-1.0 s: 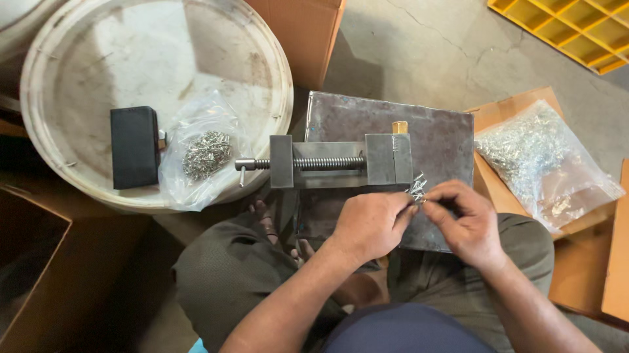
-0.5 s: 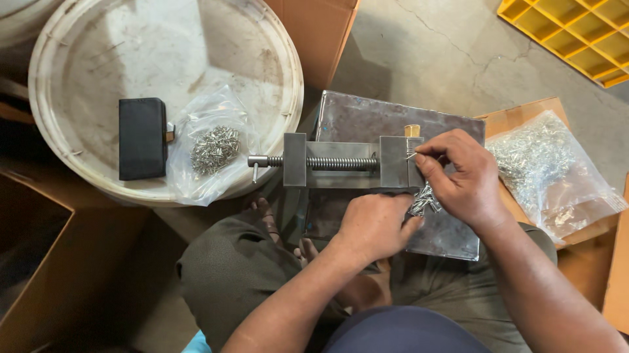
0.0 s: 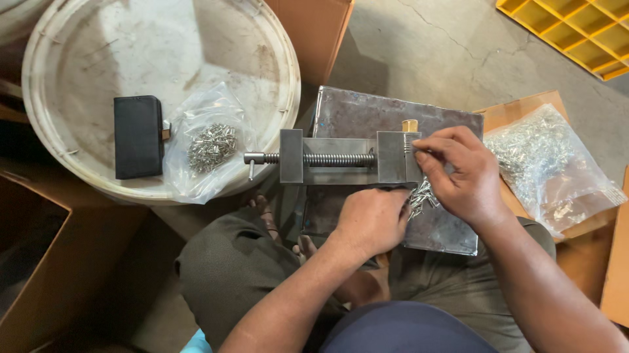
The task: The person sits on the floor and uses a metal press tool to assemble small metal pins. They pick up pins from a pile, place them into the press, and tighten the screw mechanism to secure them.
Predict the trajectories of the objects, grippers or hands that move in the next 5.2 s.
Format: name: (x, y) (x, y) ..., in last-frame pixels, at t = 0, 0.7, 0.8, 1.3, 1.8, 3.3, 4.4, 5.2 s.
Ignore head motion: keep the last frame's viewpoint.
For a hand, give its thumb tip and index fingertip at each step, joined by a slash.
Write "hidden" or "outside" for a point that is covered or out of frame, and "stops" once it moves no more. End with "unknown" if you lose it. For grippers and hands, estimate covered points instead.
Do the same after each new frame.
small metal pin: hidden hidden hidden hidden (417, 199) (416, 204) (409, 151) (406, 150)
left hand: (408, 209)/(404, 207) (398, 203)/(390, 197) (399, 203)/(392, 196) (402, 202)/(397, 199) (418, 212)/(402, 204) (428, 210)/(413, 213) (422, 211)/(411, 212) (427, 215)/(414, 215)
right hand: (422, 156)/(420, 143) (426, 205)/(426, 195) (422, 205)/(423, 195) (424, 200)/(427, 195) (423, 197)/(427, 193) (426, 213)/(426, 207) (424, 152)/(423, 147) (417, 152)/(419, 145)

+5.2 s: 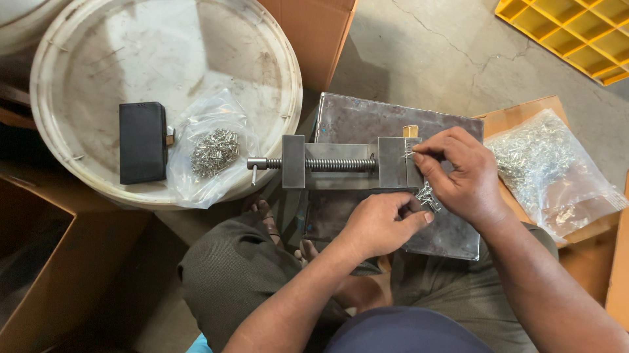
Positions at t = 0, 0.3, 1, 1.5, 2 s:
left hand: (430, 219)/(417, 219) (431, 219)/(417, 217) (397, 209)/(390, 206) (413, 215)/(399, 211) (421, 213)/(409, 215)
right hand: (419, 156)/(422, 150) (416, 157)/(418, 149) (427, 213)/(427, 206) (423, 210)/(426, 205) (430, 209)/(430, 200)

